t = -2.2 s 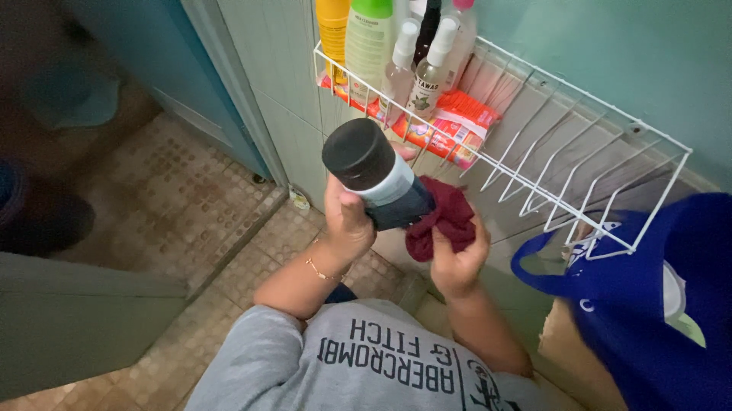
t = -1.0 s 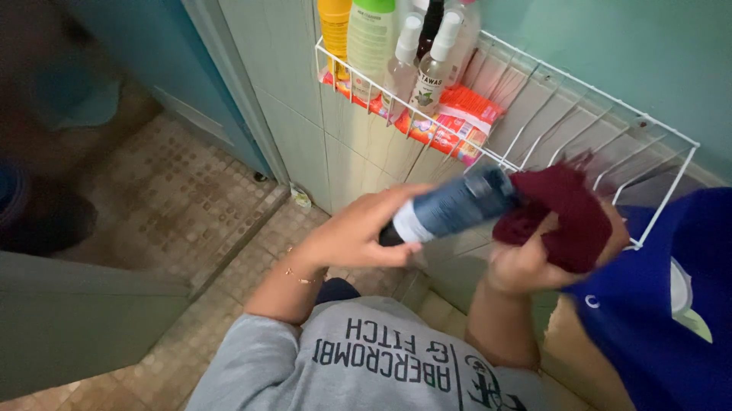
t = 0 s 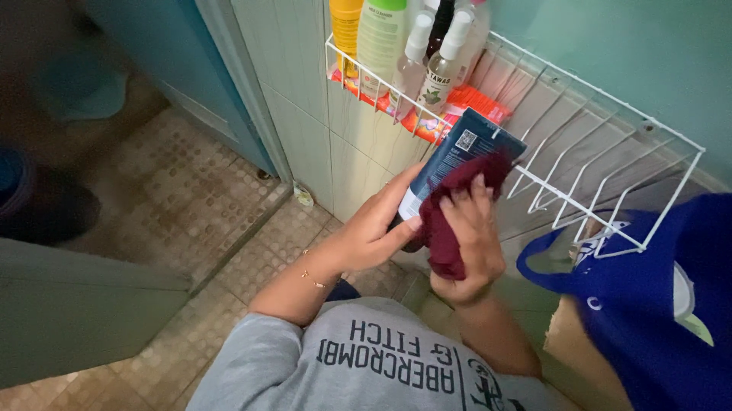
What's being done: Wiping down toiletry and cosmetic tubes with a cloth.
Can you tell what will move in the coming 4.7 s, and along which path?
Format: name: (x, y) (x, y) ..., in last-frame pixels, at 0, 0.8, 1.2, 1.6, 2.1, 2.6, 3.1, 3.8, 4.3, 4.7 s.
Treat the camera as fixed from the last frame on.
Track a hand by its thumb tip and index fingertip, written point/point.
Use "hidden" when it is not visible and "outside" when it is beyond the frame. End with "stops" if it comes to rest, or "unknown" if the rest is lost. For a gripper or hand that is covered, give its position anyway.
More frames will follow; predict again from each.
dark blue tube with black cap: (455, 160) (460, 160) (503, 16) (496, 20) (509, 18) stops
maroon cloth: (455, 205) (531, 187) (577, 28) (554, 26) (596, 66) (727, 217) outside outside outside outside
left hand: (421, 221)/(423, 164) (427, 212)/(437, 124) (394, 186)/(414, 118) (385, 184)/(417, 134) (376, 195)/(415, 155) (446, 262)/(507, 239) (728, 260)/outside (711, 281)/outside (691, 276)/(710, 251) outside
right hand: (442, 235)/(447, 200) (491, 180)/(534, 173) (548, 34)/(570, 1) (541, 65)/outside (575, 103)/(603, 33) (724, 182)/outside outside outside outside outside

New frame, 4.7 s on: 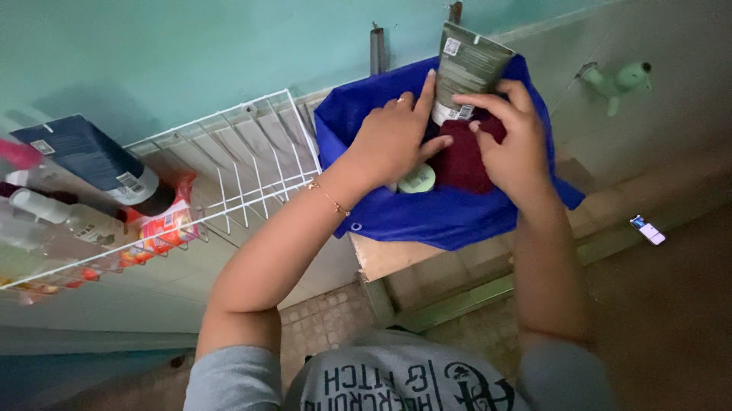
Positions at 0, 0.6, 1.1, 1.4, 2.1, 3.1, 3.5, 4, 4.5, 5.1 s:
maroon cloth: (469, 154) (462, 182) (360, 262) (294, 287) (242, 270) (235, 282) (229, 290) (230, 296) (211, 297) (213, 272)
olive green tube with black cap: (467, 75) (413, 113) (319, 224) (264, 255) (226, 292) (191, 279) (192, 287) (192, 283) (195, 272) (178, 301)
left hand: (447, 144)/(431, 69) (434, 168)/(401, 87) (352, 277)/(325, 217) (255, 308)/(281, 248) (225, 307)/(238, 264) (195, 308)/(211, 257) (199, 317)/(212, 267) (192, 316)/(211, 271) (179, 308)/(213, 265) (170, 321)/(206, 272)
right hand: (474, 128)/(459, 96) (470, 149)/(488, 133) (353, 298)/(360, 262) (300, 316)/(281, 282) (245, 289)/(243, 246) (236, 319)/(221, 280) (235, 324)/(213, 290) (239, 332)/(209, 304) (221, 329)/(198, 295) (219, 302)/(207, 254)

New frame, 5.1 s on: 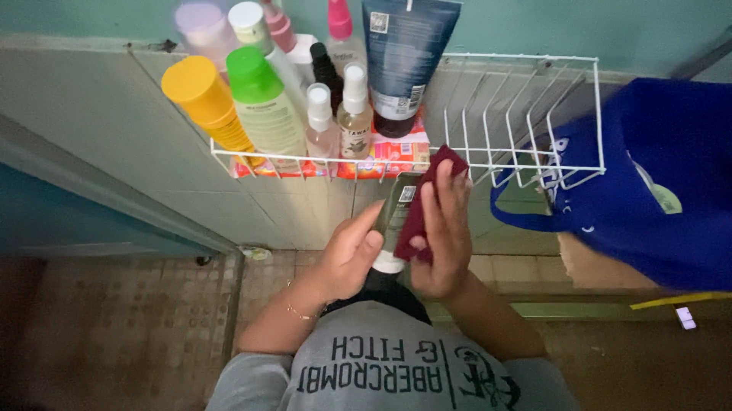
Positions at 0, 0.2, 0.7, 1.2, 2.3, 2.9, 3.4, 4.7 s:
maroon cloth: (426, 203) (393, 234) (409, 212) (405, 215) (408, 211) (396, 215) (424, 257) (431, 218)
olive green tube with black cap: (396, 219) (403, 203) (385, 233) (380, 232) (386, 228) (398, 201) (409, 207) (396, 242)
left hand: (379, 236)/(398, 199) (376, 235)/(393, 197) (374, 252)/(382, 210) (368, 252)/(377, 212) (377, 246)/(383, 210) (373, 224)/(390, 202) (385, 226)/(406, 208) (389, 243)/(398, 217)
right hand: (417, 234)/(431, 183) (386, 268)/(389, 228) (408, 241)/(420, 193) (398, 243)/(412, 193) (403, 237)/(408, 193) (402, 259)/(380, 237) (437, 263)/(441, 266) (415, 196)/(427, 190)

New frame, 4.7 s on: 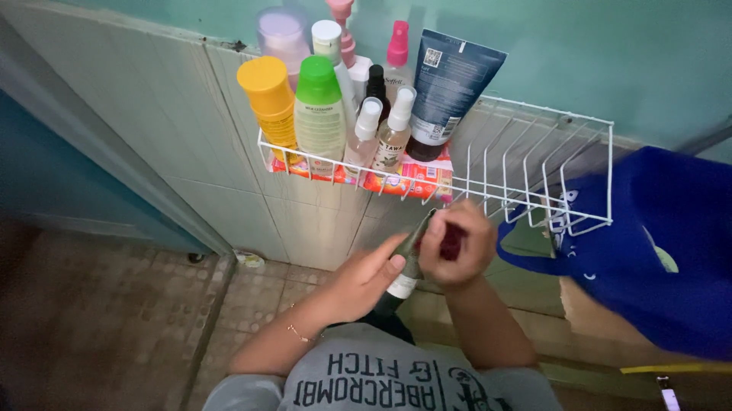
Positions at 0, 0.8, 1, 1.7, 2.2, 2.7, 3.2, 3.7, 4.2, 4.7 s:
maroon cloth: (450, 240) (449, 221) (424, 249) (449, 195) (425, 211) (454, 197) (453, 189) (453, 183) (451, 177) (451, 170)
olive green tube with black cap: (409, 260) (410, 247) (409, 227) (423, 199) (423, 189) (422, 198) stops
left hand: (404, 259)/(414, 237) (396, 247)/(408, 221) (401, 226)/(413, 199) (407, 197)/(428, 173) (404, 196)/(426, 175) (405, 194)/(430, 174) (403, 194)/(426, 176) stops
right hand: (437, 217)/(451, 212) (440, 205)/(454, 174) (416, 226)/(415, 206) (449, 182)/(466, 144) (416, 199)/(439, 167) (440, 201)/(447, 198) (451, 208)/(443, 181) (458, 197)/(448, 174) (453, 190)/(444, 168) (459, 188)/(446, 163)

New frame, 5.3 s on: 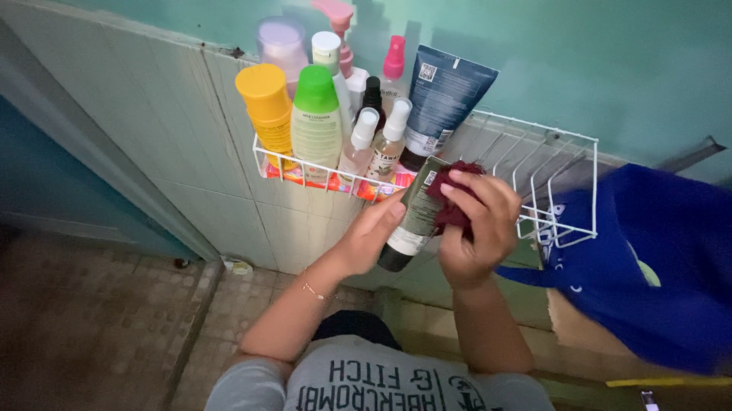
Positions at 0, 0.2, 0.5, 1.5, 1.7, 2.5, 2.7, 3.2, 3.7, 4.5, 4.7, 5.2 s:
maroon cloth: (453, 194) (425, 211) (448, 198) (428, 223) (453, 200) (451, 207) (434, 222) (425, 236) (433, 228) (439, 206) (431, 220) (430, 222)
olive green tube with black cap: (417, 213) (420, 200) (415, 217) (423, 200) (418, 216) (416, 220) (430, 201) (435, 200) (437, 200) (411, 224) (433, 194) (434, 194)
left hand: (400, 207)/(425, 191) (397, 206)/(421, 188) (400, 207)/(423, 189) (398, 210)/(422, 192) (401, 210)/(425, 191) (403, 211)/(428, 194) (401, 213)/(423, 197) (395, 216)/(418, 195) (399, 217)/(423, 196) (399, 209)/(424, 196) (394, 217)/(414, 195) (395, 215)/(410, 202)
right hand: (460, 214)/(447, 186) (435, 232)/(421, 209) (453, 214)/(439, 193) (426, 242)/(412, 227) (448, 217)/(440, 200) (444, 225)/(437, 204) (423, 237)/(414, 226) (413, 255)/(405, 241) (415, 249)/(410, 238) (422, 219)/(427, 211) (412, 247)/(410, 232) (408, 251)/(412, 232)

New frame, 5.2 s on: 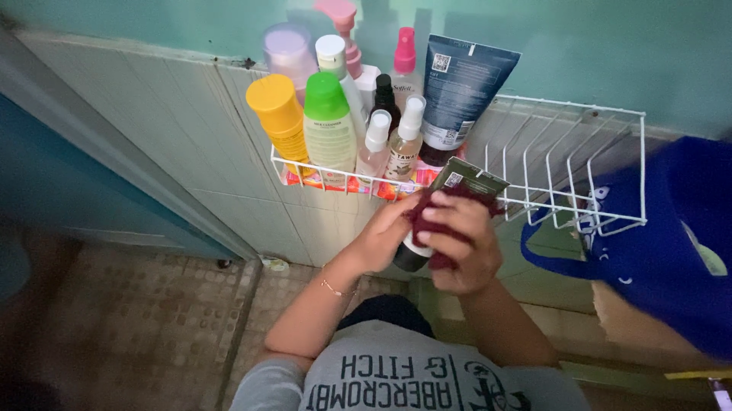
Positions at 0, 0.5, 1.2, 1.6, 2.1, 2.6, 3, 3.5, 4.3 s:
maroon cloth: (446, 223) (444, 226) (463, 206) (452, 212) (458, 216) (461, 215) (440, 237) (439, 239) (453, 235)
olive green tube with black cap: (452, 188) (452, 191) (427, 221) (434, 212) (431, 222) (432, 223) (456, 202) (458, 201) (451, 207)
left hand: (412, 214)/(428, 198) (410, 220)/(431, 211) (416, 215)/(440, 194) (413, 220)/(432, 196) (413, 216)/(442, 200) (416, 217)/(441, 201) (412, 216)/(437, 207) (416, 215)/(440, 202) (416, 214)/(442, 196)
right hand: (424, 253)/(426, 234) (426, 248)/(421, 240) (444, 221)/(454, 210) (425, 238)/(431, 226) (439, 246)/(444, 226) (444, 237)/(450, 226) (422, 279)/(422, 252) (425, 269)/(425, 254) (440, 256)/(446, 244)

